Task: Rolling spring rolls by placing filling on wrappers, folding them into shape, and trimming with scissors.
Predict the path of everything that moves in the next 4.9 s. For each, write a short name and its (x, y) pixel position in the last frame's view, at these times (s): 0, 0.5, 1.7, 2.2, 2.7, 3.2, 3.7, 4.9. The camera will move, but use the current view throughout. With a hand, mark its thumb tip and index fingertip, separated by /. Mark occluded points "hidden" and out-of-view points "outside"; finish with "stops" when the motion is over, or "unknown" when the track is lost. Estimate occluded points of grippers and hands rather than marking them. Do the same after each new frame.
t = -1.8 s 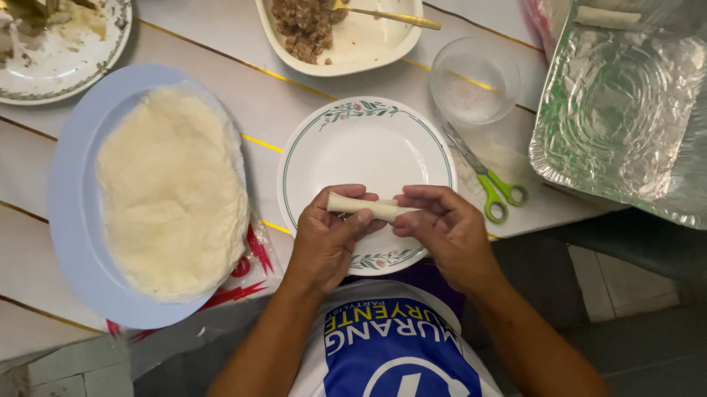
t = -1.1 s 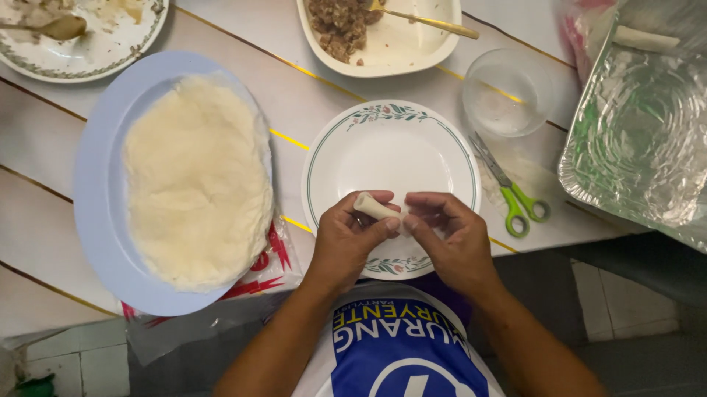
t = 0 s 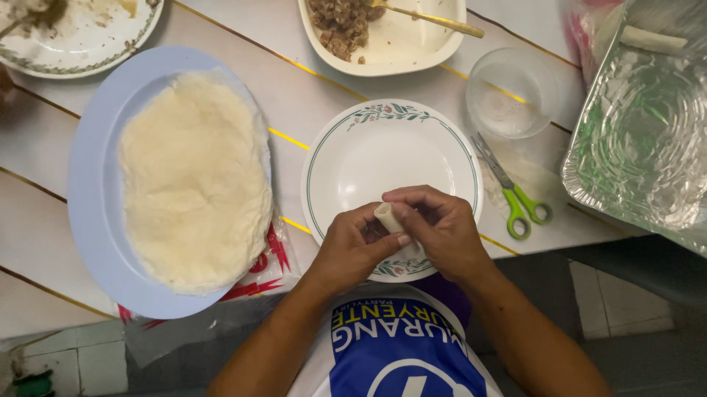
left hand: (411, 239)/(411, 226) (413, 237)/(411, 223) (401, 236)/(401, 207) (414, 238)/(414, 222) (413, 239)/(414, 223) (412, 229)/(410, 202) (411, 239)/(410, 201) (404, 232)/(396, 199)
right hand: (393, 207)/(386, 201) (411, 192)/(402, 185) (476, 149)/(454, 151) (407, 190)/(392, 192) (400, 196)/(386, 191) (424, 214)/(412, 207) (413, 223)/(412, 226) (411, 239)/(417, 218)

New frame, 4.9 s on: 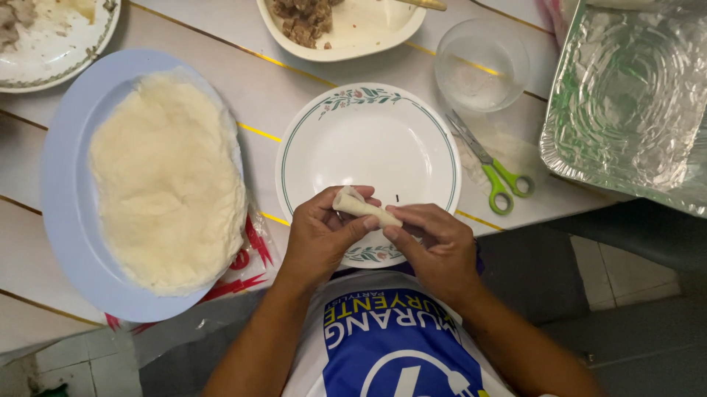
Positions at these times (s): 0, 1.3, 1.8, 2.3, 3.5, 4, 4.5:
rolled spring roll: (368, 211) (373, 218) (379, 214) (382, 215) (379, 211) (376, 211) (373, 208)
left hand: (378, 223)/(369, 190) (384, 227)/(380, 205) (379, 225)/(375, 200) (380, 227)/(376, 202) (383, 228)/(374, 193) (377, 222)/(374, 199) (374, 217)/(369, 198)
right hand: (386, 230)/(391, 208) (388, 232)/(394, 198) (392, 223)/(393, 202) (392, 222)/(393, 200) (387, 219)/(388, 201) (384, 230)/(388, 184) (392, 224)/(397, 189)

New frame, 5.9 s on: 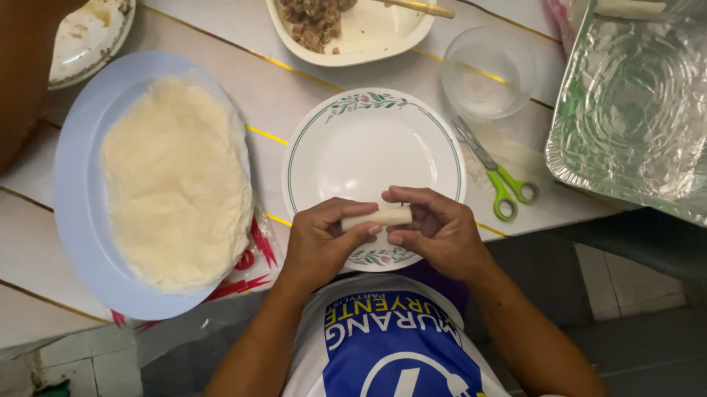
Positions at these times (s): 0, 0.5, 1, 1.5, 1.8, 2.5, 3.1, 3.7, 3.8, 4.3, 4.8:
left hand: (377, 230)/(373, 206) (378, 229)/(374, 205) (377, 234)/(372, 197) (376, 229)/(370, 203) (374, 229)/(368, 204) (375, 227)/(371, 203) (377, 228)/(371, 202) (371, 225)/(368, 204) (373, 225)/(367, 204) (375, 227)/(371, 204) (378, 229)/(369, 188)
right hand: (386, 239)/(389, 193) (387, 239)/(391, 196) (396, 220)/(395, 197) (395, 223)/(392, 199) (385, 240)/(387, 193) (388, 227)/(390, 204) (388, 229)/(386, 202) (391, 229)/(393, 196) (388, 226)/(388, 197) stops

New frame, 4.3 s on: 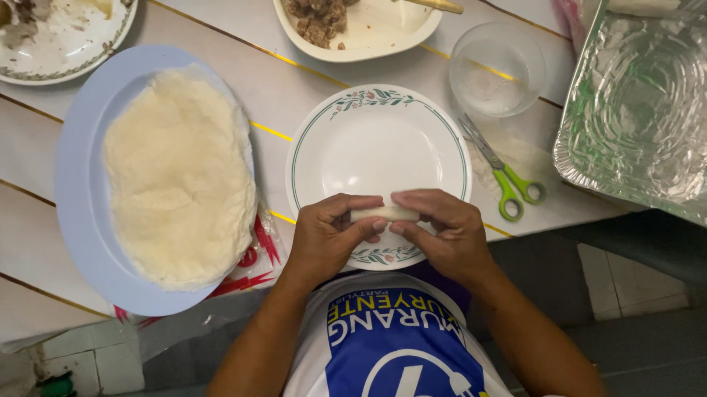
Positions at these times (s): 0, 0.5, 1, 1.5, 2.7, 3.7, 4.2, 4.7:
rolled spring roll: (384, 214) (385, 213) (390, 212) (388, 212) (407, 222) (686, 47) (658, 31) (654, 28)
left hand: (382, 224)/(378, 200) (385, 226)/(377, 184) (383, 224)/(386, 207) (382, 222)/(377, 201) (395, 230)/(394, 210) (596, 197)/(584, 160) (591, 193)/(581, 165) (599, 194)/(589, 168)
right hand: (394, 227)/(397, 198) (393, 224)/(394, 202) (399, 223)/(398, 202) (399, 222)/(398, 201) (415, 243)/(423, 211) (698, 53)/(706, 38) (666, 35)/(679, 21) (638, 42)/outside

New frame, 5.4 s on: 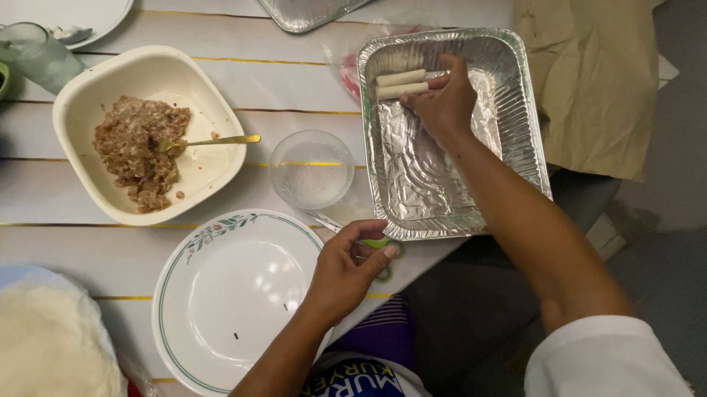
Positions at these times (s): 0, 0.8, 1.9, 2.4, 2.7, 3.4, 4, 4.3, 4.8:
rolled spring roll: (402, 90) (402, 91) (402, 91) (401, 89) (402, 89) (400, 90) (384, 88) stops
left hand: (394, 251)/(387, 227) (395, 252)/(388, 228) (397, 251)/(393, 229) (395, 249)/(391, 228) (397, 251)/(393, 229) (397, 251)/(395, 230) (373, 283)/(371, 256) (294, 343)/(290, 307) outside
right hand: (401, 97)/(440, 59) (398, 100)/(428, 64) (385, 100)/(431, 52) (402, 96)/(435, 57) (402, 96)/(441, 58) (398, 101)/(436, 57) (447, 83)/(475, 46) (507, 110)/(529, 74) (271, 297)/(275, 263)

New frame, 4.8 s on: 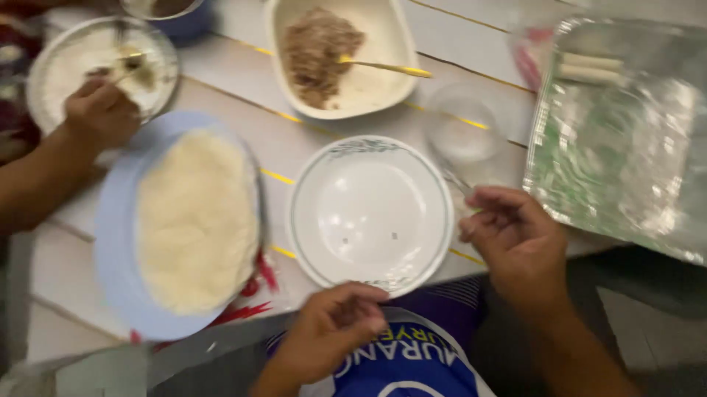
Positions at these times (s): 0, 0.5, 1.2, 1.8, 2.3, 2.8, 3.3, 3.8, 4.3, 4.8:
thin spring roll wrapper sheet: (199, 221) (199, 221) (220, 221) (216, 221) (220, 217) (217, 213) (215, 213) (211, 212) (211, 208) (209, 201)
left hand: (385, 326)/(388, 300) (241, 318)/(236, 294) (203, 244)/(199, 223) (185, 224)/(187, 210) (204, 216)/(206, 208) (164, 182)/(166, 179) (160, 166)/(164, 163) (163, 180)/(160, 165) (143, 208)/(127, 183) (125, 183)/(114, 166)
right hand: (464, 222)/(479, 196) (362, 266)/(364, 238) (333, 279)/(334, 253) (330, 287)/(331, 259) (331, 290)/(331, 266) (326, 286)/(328, 263) (323, 278)/(324, 253) (214, 199)/(175, 161) (201, 157)/(181, 153) (198, 150)/(181, 140)

